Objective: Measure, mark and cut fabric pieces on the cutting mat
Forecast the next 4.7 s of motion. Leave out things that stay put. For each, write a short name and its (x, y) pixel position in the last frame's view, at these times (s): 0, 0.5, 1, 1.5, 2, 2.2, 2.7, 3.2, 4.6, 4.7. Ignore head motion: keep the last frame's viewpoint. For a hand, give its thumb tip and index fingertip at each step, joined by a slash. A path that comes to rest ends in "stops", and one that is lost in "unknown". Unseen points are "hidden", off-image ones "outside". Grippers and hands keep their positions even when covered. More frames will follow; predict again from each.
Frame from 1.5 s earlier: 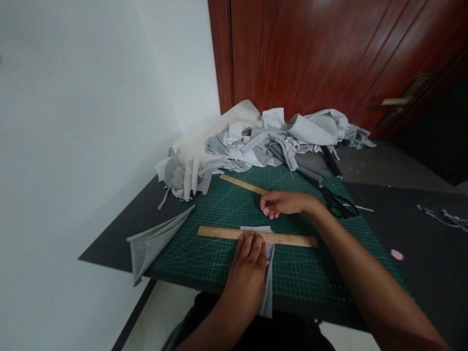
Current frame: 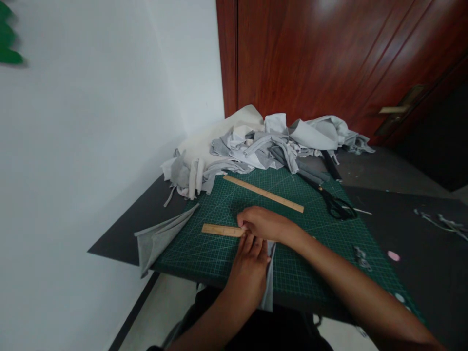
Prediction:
pink tailor's chalk: (244, 228) (245, 228) (259, 230) (268, 230) (272, 230) (272, 230) (280, 219) (294, 196) stops
wooden ruler: (260, 234) (260, 234) (261, 234) (260, 235) (260, 234) (259, 234) (259, 235) (259, 236) (260, 199) (261, 202)
rectangular light gray fabric piece: (260, 264) (259, 263) (260, 264) (259, 264) (259, 264) (259, 263) (259, 263) (258, 263) (234, 249) (234, 249)
left hand: (264, 257)/(268, 238) (264, 257)/(268, 239) (263, 257)/(271, 238) (264, 256)/(270, 239) (264, 256)/(267, 239) (264, 257)/(267, 238) (266, 256)/(267, 239) (265, 257)/(269, 244) (258, 260)/(255, 261) (260, 260)/(257, 258)
right hand: (248, 227)/(243, 233) (253, 228)/(251, 233) (262, 230)/(261, 235) (269, 228)/(268, 233) (274, 227)/(272, 233) (275, 227)/(272, 233) (281, 216)/(277, 220) (294, 195)/(291, 195) (260, 209)/(260, 208) (251, 218)/(252, 218)

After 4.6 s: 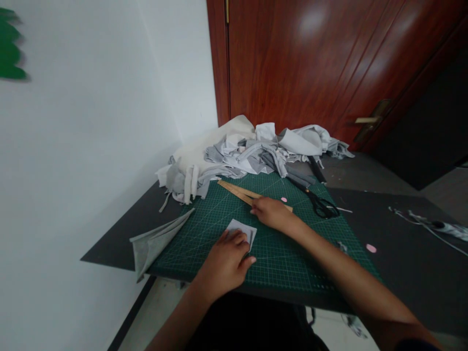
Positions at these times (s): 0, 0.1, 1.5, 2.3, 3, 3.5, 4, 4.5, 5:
rectangular light gray fabric piece: (229, 250) (229, 250) (223, 238) (222, 238) (229, 240) stops
left hand: (251, 258)/(249, 260) (254, 258)/(251, 257) (252, 248)/(252, 239) (246, 242)/(245, 240) (250, 250)/(259, 251) (250, 253)/(255, 260) (251, 249)/(256, 253) stops
right hand: (253, 211)/(253, 210) (244, 220)/(246, 221) (244, 229)/(247, 230) (241, 235)/(245, 230) (258, 253)/(256, 248) (308, 195)/(309, 194) (318, 203)/(313, 196) (318, 208)/(309, 192) (307, 195)/(312, 186)

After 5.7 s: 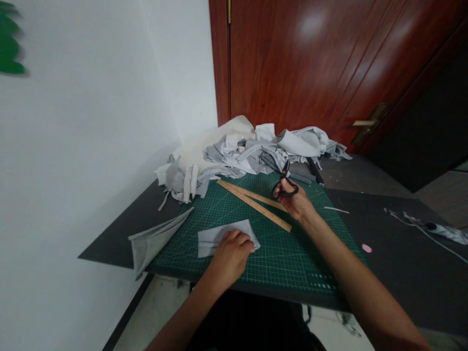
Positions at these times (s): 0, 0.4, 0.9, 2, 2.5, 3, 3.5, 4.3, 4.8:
large black scissors: (284, 178) (256, 203) (279, 298) (269, 321) (266, 323) (268, 329) (267, 325) (274, 334) (272, 330)
right hand: (281, 178)/(284, 181) (268, 202)/(259, 204) (301, 330)/(282, 290) outside/(267, 314) (272, 347)/(264, 307) outside/(265, 316) outside/(265, 313) outside/(268, 318) outside/(268, 315)

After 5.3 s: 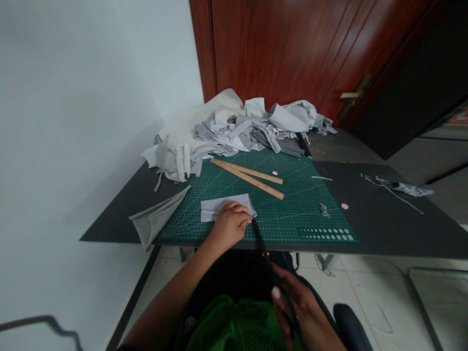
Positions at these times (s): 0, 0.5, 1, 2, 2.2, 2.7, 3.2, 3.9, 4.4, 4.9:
large black scissors: (270, 268) (269, 268) (270, 270) (266, 254) (264, 253) (265, 254) stops
right hand: (273, 287)/(266, 265) (273, 287)/(267, 266) (274, 290)/(264, 265) (265, 264)/(264, 255) (263, 265)/(264, 254) (267, 264)/(265, 255) (267, 265)/(264, 255) (266, 267)/(264, 256) (266, 270)/(263, 257) (265, 272)/(265, 258)

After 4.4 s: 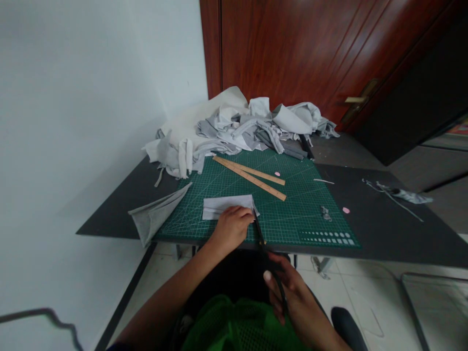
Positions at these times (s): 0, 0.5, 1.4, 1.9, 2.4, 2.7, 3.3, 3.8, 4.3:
left hand: (249, 220)/(254, 223) (249, 220)/(254, 223) (246, 221)/(255, 221) (255, 222)/(256, 220) (253, 219)/(250, 205) (263, 232)/(247, 204) (264, 234)/(251, 206) (265, 239)/(254, 208) (265, 239)/(254, 208)
right hand: (267, 271)/(264, 257) (267, 273)/(265, 258) (264, 259)/(263, 250) (265, 259)/(263, 250) (266, 259)/(265, 251) (266, 262)/(265, 253) (267, 267)/(266, 256) (273, 280)/(268, 266) (271, 280)/(267, 267)

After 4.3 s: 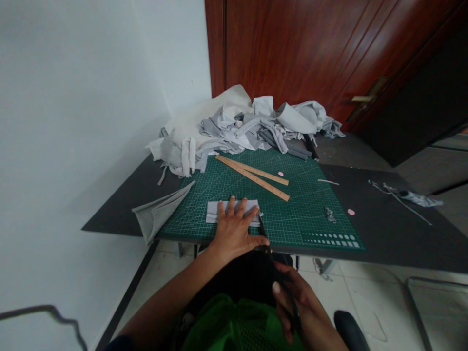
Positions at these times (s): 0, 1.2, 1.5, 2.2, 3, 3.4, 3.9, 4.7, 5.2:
large black scissors: (273, 263) (274, 262) (270, 256) (269, 255) (269, 249) (267, 246) stops
right hand: (273, 281)/(269, 267) (275, 276)/(270, 266) (270, 267)/(269, 258) (269, 270)/(267, 257) (267, 258)/(267, 252) (264, 257)/(266, 248) stops

